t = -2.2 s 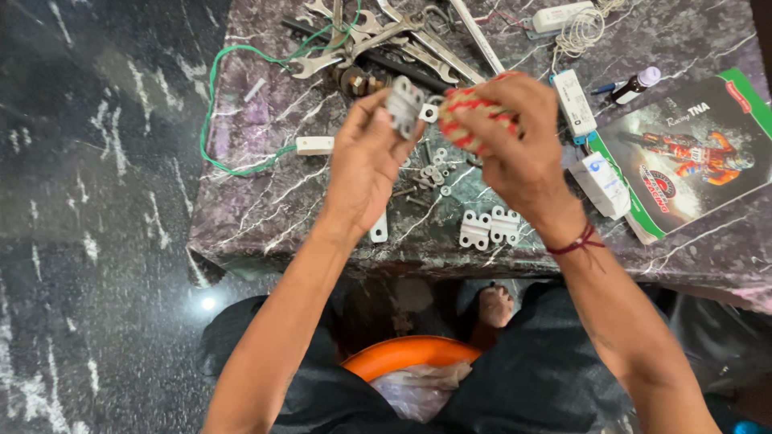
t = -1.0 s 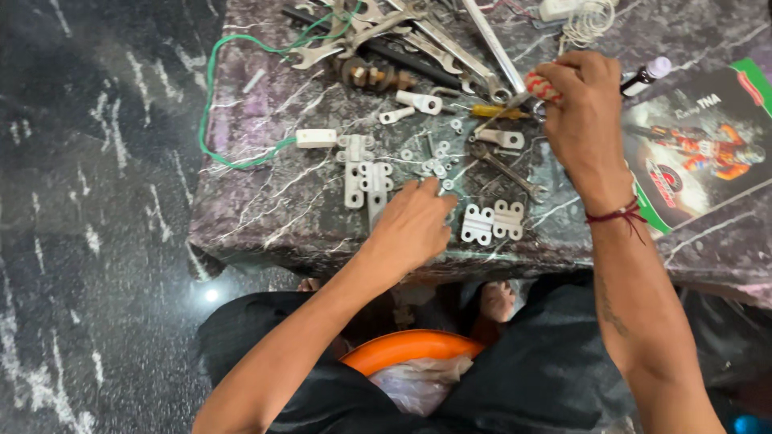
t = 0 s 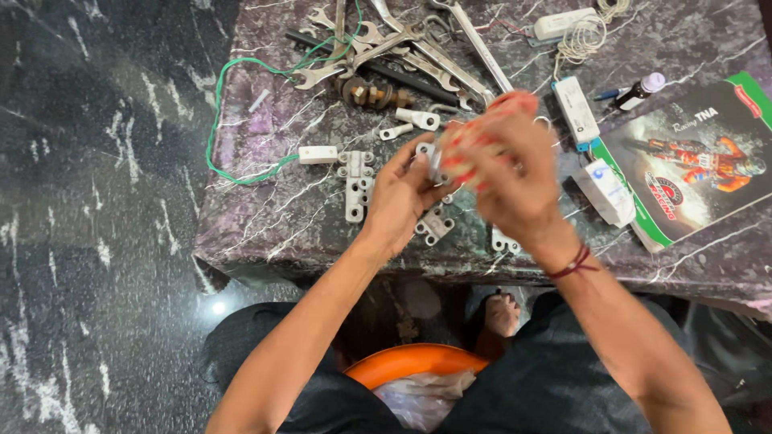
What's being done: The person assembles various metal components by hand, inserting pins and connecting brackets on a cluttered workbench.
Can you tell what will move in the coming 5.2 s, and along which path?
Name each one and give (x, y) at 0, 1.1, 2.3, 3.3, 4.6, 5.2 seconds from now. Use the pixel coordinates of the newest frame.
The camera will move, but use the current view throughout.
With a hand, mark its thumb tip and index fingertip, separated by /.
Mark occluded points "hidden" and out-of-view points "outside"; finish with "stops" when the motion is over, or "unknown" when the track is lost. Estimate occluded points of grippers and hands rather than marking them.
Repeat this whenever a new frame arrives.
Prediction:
red and beige striped cloth: (482, 139) (474, 135) (546, 94) (557, 103) (458, 144) (425, 169)
small four-hole metal clamp plate: (432, 163) (427, 155) hidden (467, 232) stops
small four-hole metal clamp plate: (505, 240) (505, 240) (505, 240) (480, 180) (421, 173) (394, 172)
left hand: (420, 149)/(443, 139) (420, 154)/(429, 124) (441, 162)/(444, 174) (487, 189)/(485, 175) (385, 139)/(421, 144) (373, 130)/(433, 121)
right hand: (470, 157)/(463, 143) (493, 143)/(485, 113) (548, 102)/(536, 82) (553, 97)/(574, 79) (468, 155)/(459, 119) (440, 189)/(411, 158)

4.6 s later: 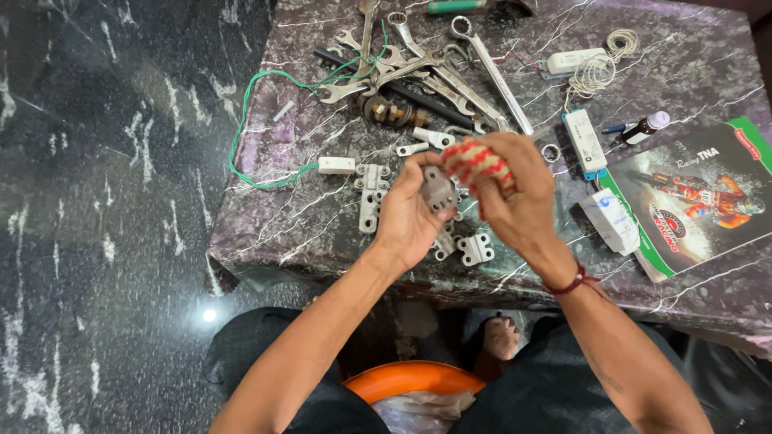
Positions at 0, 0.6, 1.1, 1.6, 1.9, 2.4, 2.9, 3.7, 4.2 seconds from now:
red and beige striped cloth: (478, 164) (445, 185) (460, 177) (482, 181) (437, 194) (573, 121) (581, 159) stops
small four-hole metal clamp plate: (439, 189) (414, 187) (423, 193) (414, 184) (409, 174) (358, 159) (446, 177) (470, 210) (438, 183)
long T-shaped metal bracket: (386, 247) (386, 247) (386, 247) (386, 247) (386, 247) (386, 247) (386, 247) (391, 207) (419, 191)
left hand: (406, 156)/(439, 163) (396, 146)/(452, 142) (411, 141)/(456, 148) (394, 135)/(458, 144) (388, 138)/(444, 153) (349, 129)/(361, 132) (443, 170)/(444, 158) (402, 237)/(381, 190) (429, 209)/(409, 161)
right hand: (484, 175)/(479, 141) (456, 205)/(433, 174) (475, 190)/(453, 164) (469, 200)/(439, 182) (439, 220)/(416, 202) (567, 144)/(558, 118) (442, 193)/(439, 164) (472, 204)/(481, 192) (451, 184)/(435, 175)

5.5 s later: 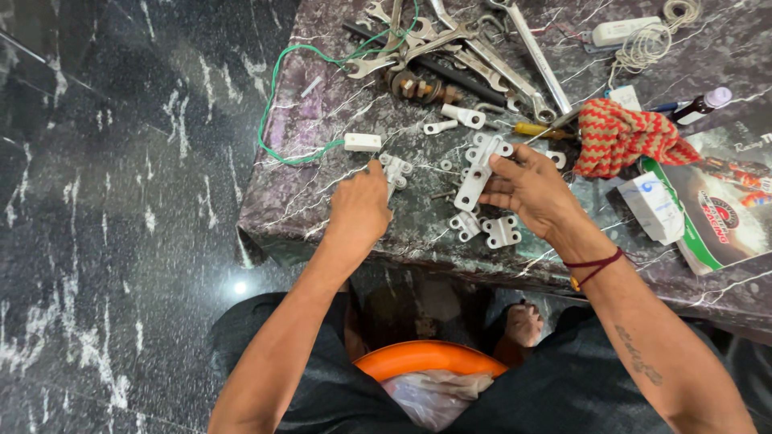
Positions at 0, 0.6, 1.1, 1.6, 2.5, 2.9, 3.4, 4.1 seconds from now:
long T-shaped metal bracket: (480, 170) (476, 169) (459, 149) (415, 141) (432, 147) (429, 142) (438, 147) (449, 148)
left hand: (381, 205)/(373, 180) (394, 214)/(366, 167) (459, 148)/(456, 127) (400, 124)/(415, 122) (409, 130)/(426, 121) (403, 132)/(420, 117) (411, 133)/(431, 120) (424, 139)/(442, 124)
right hand: (493, 158)/(486, 152) (495, 153)/(486, 144) (485, 144)/(475, 133) (485, 177)/(485, 158) (482, 180)/(479, 174) (492, 176)/(468, 160) (489, 159)/(490, 155) (466, 228)/(476, 204)

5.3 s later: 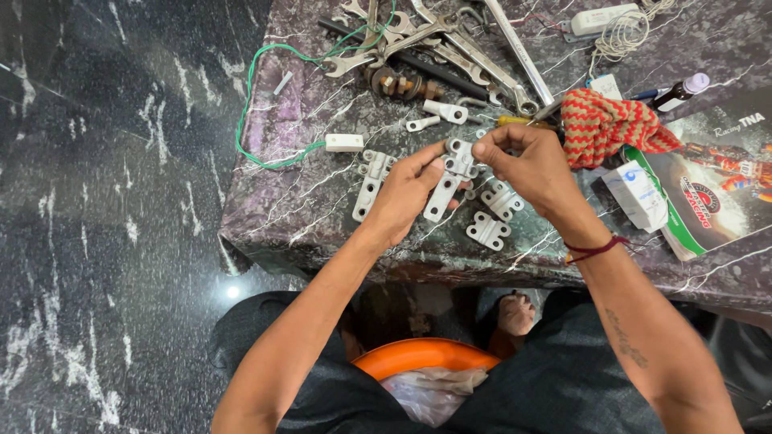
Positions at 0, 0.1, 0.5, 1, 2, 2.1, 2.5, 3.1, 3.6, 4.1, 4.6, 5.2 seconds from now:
small four-hole metal clamp plate: hidden hidden hidden (462, 170) (436, 168) (436, 171) (408, 138) (421, 159) (436, 169) (431, 162) hidden hidden
long T-shaped metal bracket: (450, 177) (448, 177) (446, 176) (455, 160) (456, 166) (457, 169) (425, 135) (442, 159) (455, 170) (450, 167) (443, 183) (444, 187)
small metal bolt: hidden hidden hidden hidden hidden hidden hidden (457, 136) (460, 150) (449, 149) (454, 152) (460, 155)
left hand: (443, 163)/(459, 146) (445, 164)/(458, 146) (443, 163)/(457, 145) (454, 170)/(454, 141) (442, 179)/(440, 153) (446, 181)/(446, 156) (417, 147)/(413, 125) (429, 174)/(430, 148) (442, 182)/(446, 157) (435, 174)/(440, 142) (448, 170)/(448, 156) (452, 171)/(453, 161)
right hand: (475, 150)/(480, 151) (474, 148)/(479, 151) (472, 150)/(479, 149) (493, 139)/(483, 134) (461, 155)/(463, 145) (463, 145)/(468, 138) (472, 140)/(462, 125) (464, 137)/(462, 128) (468, 140)/(462, 136) (462, 151)/(452, 145) (494, 141)/(487, 127) (470, 153)/(464, 143)

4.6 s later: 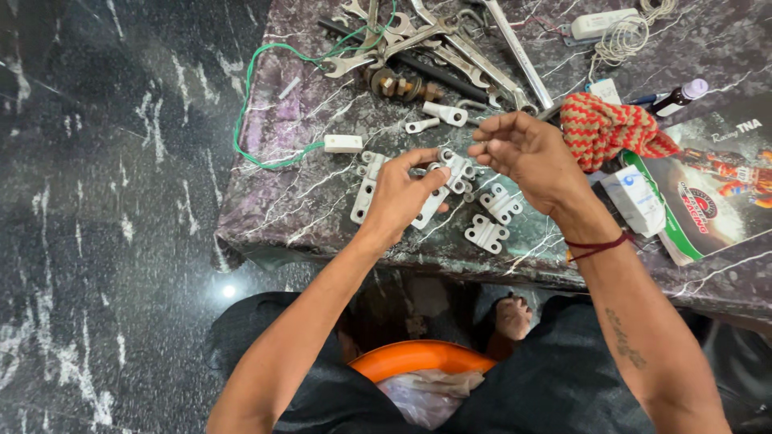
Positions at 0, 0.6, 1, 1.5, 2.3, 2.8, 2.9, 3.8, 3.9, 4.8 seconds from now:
long T-shaped metal bracket: (442, 186) (442, 189) (441, 192) (398, 154) (443, 188) (441, 192) (441, 195) (442, 192) (446, 185) (443, 154)
left hand: (447, 173)/(447, 158) (450, 174)/(451, 164) (451, 174)/(457, 168) (395, 133)/(398, 129) (449, 173)/(450, 163) (450, 178)/(448, 164) (450, 177)/(449, 165) (452, 179)/(450, 165) (453, 181)/(450, 169) (445, 175)/(432, 147)
right hand: (493, 144)/(486, 129) (469, 155)/(463, 146) (468, 148)/(459, 138) (488, 165)/(478, 159) (480, 157)/(475, 146) (460, 165)/(455, 151) (459, 166)/(454, 153) (451, 163)/(463, 158) (451, 159)/(473, 164) (451, 162)/(460, 154)

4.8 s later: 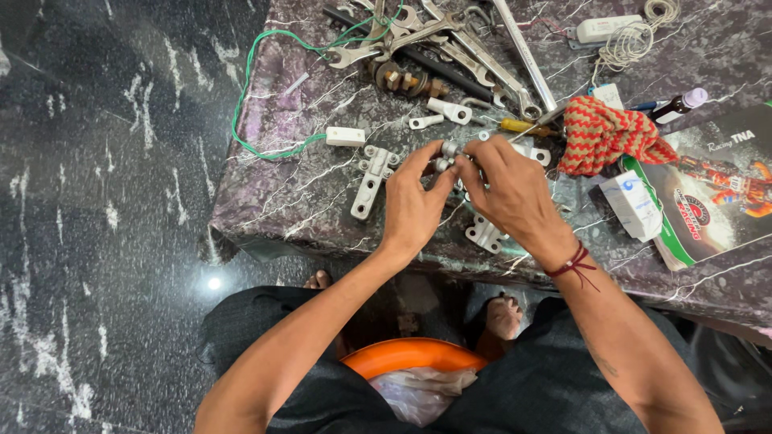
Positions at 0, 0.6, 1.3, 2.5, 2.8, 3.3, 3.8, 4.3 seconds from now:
long T-shaped metal bracket: (450, 152) (449, 149) (444, 143) (444, 142) (444, 142) (447, 175) (454, 150) (459, 147)
left hand: (451, 173)/(439, 144) (456, 166)/(441, 139) (449, 161)/(439, 131) (449, 162)/(438, 134) (449, 163)/(439, 135) (456, 172)/(456, 146) (457, 171)/(447, 138) (463, 174)/(451, 138)
right hand: (460, 160)/(469, 152) (459, 156)/(473, 153) (487, 155)/(463, 141) (493, 160)/(464, 138) (493, 161)/(464, 139) (461, 154)/(474, 153) (461, 155)/(477, 156) (481, 147)/(486, 147)

